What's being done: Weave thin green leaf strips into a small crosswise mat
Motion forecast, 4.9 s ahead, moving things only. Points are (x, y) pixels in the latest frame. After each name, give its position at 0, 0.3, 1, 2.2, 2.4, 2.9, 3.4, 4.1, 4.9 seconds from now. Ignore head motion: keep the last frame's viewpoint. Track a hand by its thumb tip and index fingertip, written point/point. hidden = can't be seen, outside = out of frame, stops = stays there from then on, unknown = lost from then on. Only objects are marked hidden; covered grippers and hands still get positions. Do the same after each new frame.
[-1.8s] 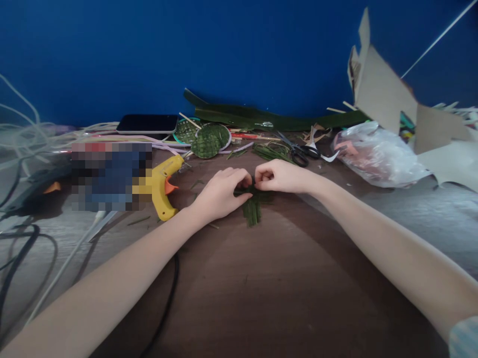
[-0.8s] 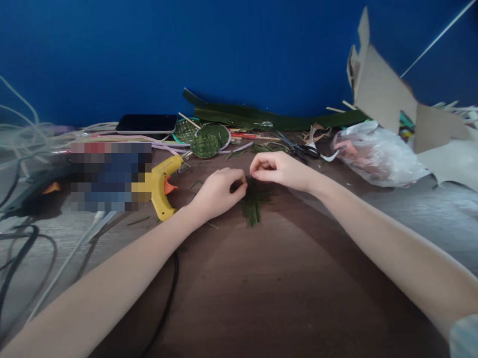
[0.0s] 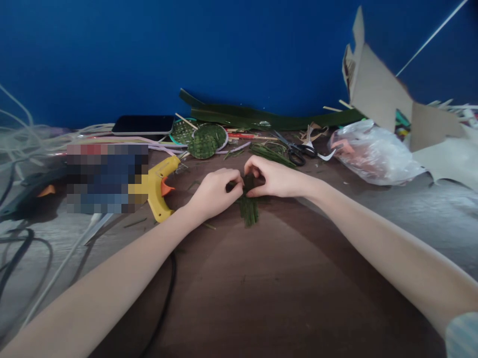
left hand: (238, 185)/(239, 191) (238, 186)/(239, 191) (240, 185)/(239, 190) (240, 192)/(244, 187) (239, 193)/(241, 184) (241, 193)/(245, 189) (241, 192)/(247, 190) (245, 191)/(257, 189) (242, 192)/(251, 187)
right hand: (247, 196)/(247, 177) (249, 191)/(248, 177) (248, 187)/(251, 179) (253, 187)/(256, 183) (253, 187)/(257, 183) (256, 187)/(258, 183) (257, 188)/(258, 183) (253, 176)/(252, 169) (255, 195)/(255, 176)

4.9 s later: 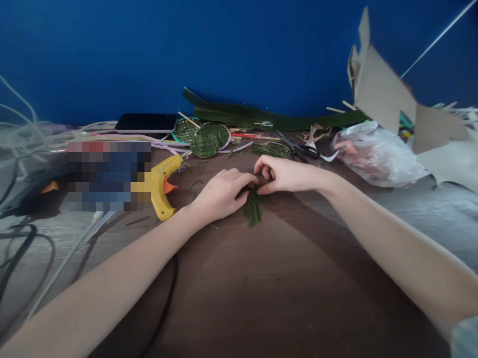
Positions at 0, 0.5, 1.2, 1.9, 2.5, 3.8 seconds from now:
small woven green leaf mat: (252, 200) (253, 200) (253, 200) (253, 200) (253, 198) (250, 190)
left hand: (244, 191)/(254, 187) (243, 192)/(252, 183) (243, 192)/(251, 182) (243, 192)/(256, 173) (243, 192)/(255, 174) (244, 189)/(238, 183)
right hand: (258, 194)/(257, 176) (258, 195)/(257, 178) (258, 195)/(259, 178) (263, 190)/(258, 171) (264, 176)/(261, 175) (256, 193)/(256, 180)

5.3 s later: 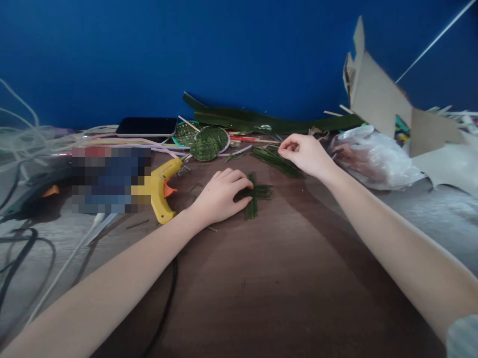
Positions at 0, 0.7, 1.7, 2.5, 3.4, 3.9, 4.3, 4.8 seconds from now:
small woven green leaf mat: (252, 193) (259, 202) stops
thin green leaf strip: hidden (269, 158) (272, 155) (256, 157) (253, 160) (253, 160) (256, 158) (259, 160)
left hand: (248, 198)/(250, 191) (251, 198)/(256, 198) (228, 189)/(247, 183) (251, 199)/(246, 180) stops
right hand: (280, 153)/(280, 153) (276, 165)/(279, 163) (275, 158)/(280, 164) (259, 166)/(255, 160) (260, 178)/(249, 175) (259, 179)/(249, 171) (258, 179)/(253, 169) (260, 177)/(256, 170)

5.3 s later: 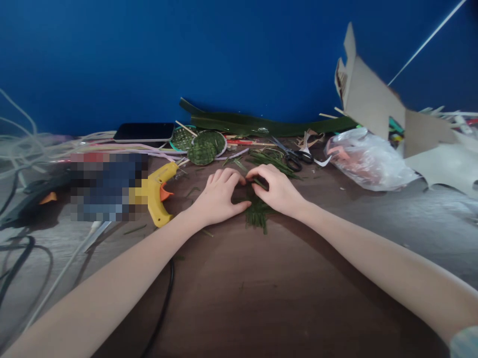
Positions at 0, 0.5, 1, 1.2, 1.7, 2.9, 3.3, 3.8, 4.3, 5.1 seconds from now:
thin green leaf strip: (244, 170) (244, 170) (244, 170) (244, 169) (244, 167) (252, 175) (253, 180) hidden hidden hidden
right hand: (257, 185)/(248, 182) (257, 187)/(246, 182) (257, 187)/(247, 181) (255, 186)/(247, 182) (253, 186)/(247, 176) (259, 175)/(251, 175) (259, 179)/(255, 176) (254, 189)/(254, 189) (255, 192)/(254, 191) (249, 190)/(250, 190)

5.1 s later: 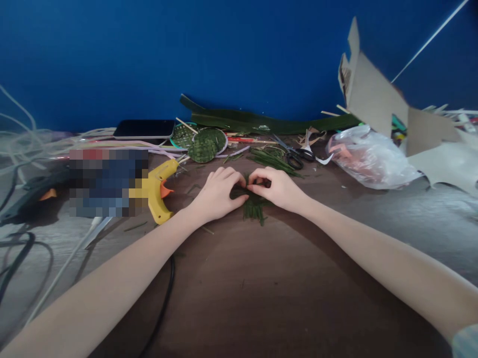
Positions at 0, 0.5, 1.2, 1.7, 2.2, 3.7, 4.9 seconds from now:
left hand: (245, 196)/(241, 190) (245, 196)/(243, 190) (245, 196)/(242, 188) (245, 196)/(243, 189) (244, 197)/(242, 189) (248, 190)/(242, 193) (241, 187)/(243, 193)
right hand: (249, 188)/(250, 188) (251, 187)/(255, 188) (256, 189)/(255, 182) (258, 188)/(256, 176) (258, 191)/(256, 177) (256, 183)/(244, 191) (255, 187)/(253, 178)

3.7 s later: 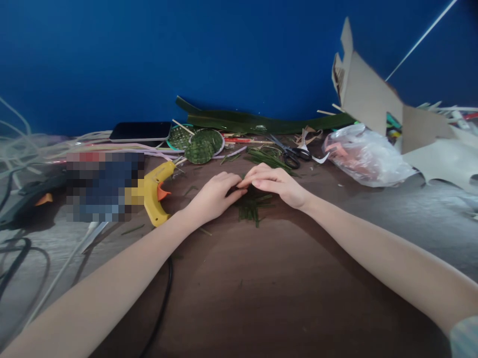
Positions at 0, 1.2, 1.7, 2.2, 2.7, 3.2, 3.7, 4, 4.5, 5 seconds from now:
left hand: (245, 190)/(239, 194) (238, 188)/(241, 193) (239, 188)/(243, 192) (238, 188)/(243, 192) (238, 188)/(241, 193) (237, 189)/(241, 192) (235, 188)/(236, 192) (235, 188)/(237, 192) (237, 192)/(239, 192) (237, 188)/(240, 189)
right hand: (252, 184)/(241, 192) (252, 187)/(250, 179) (258, 187)/(249, 181) (256, 184)/(249, 178) (250, 185)/(248, 185) (251, 185)/(243, 177) (251, 187)/(240, 177) (250, 187)/(241, 176) stops

